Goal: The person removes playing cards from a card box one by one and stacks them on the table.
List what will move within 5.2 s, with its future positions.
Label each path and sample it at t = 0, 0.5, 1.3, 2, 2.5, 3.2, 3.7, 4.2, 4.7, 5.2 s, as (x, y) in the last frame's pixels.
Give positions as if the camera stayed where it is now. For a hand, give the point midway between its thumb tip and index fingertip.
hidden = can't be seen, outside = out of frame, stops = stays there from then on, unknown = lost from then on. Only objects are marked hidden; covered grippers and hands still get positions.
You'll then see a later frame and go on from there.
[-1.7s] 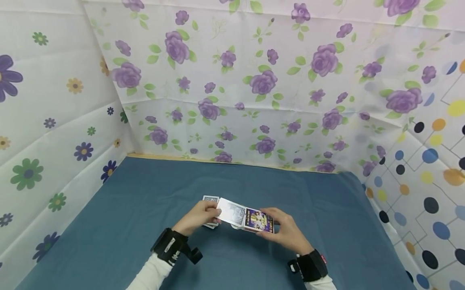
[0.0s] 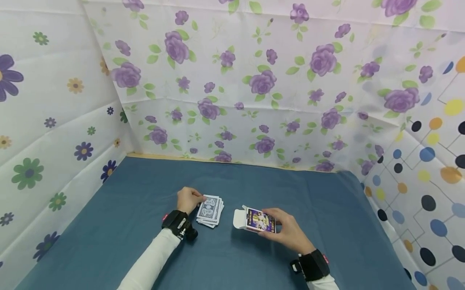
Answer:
blue-backed playing card: hidden hidden (239, 216) (228, 210) (213, 205) stops
left hand: (202, 196) (232, 214) (236, 224) (214, 210) (204, 194) (202, 196) (202, 197) (240, 219) (238, 224) (235, 224)

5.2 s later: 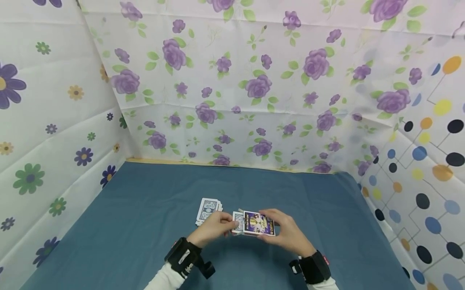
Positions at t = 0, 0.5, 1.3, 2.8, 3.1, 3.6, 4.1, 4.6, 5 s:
blue-backed playing card: (238, 222) (228, 214) (207, 208) (207, 208) (207, 208) (207, 208) (207, 208) hidden hidden
blue-backed playing card: hidden hidden hidden hidden hidden (231, 221) (223, 216) (207, 209) (206, 210)
left hand: (234, 225) (214, 210) (200, 194) (235, 227) (235, 229) (224, 225) (211, 212) (198, 201) (199, 201)

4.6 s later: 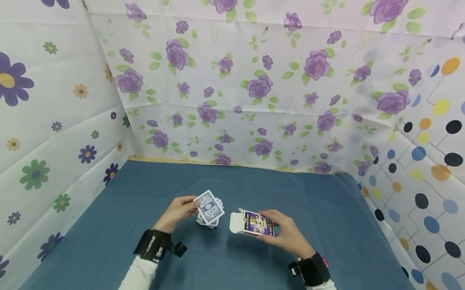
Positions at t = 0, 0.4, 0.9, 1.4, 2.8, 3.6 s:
purple playing card box: (258, 224) (259, 224) (261, 224) (261, 226) (246, 218) (248, 215)
left hand: (199, 199) (200, 199) (203, 201) (203, 200) (237, 215) (240, 211)
right hand: (255, 222) (255, 222) (257, 223) (257, 224) (247, 221) (245, 222)

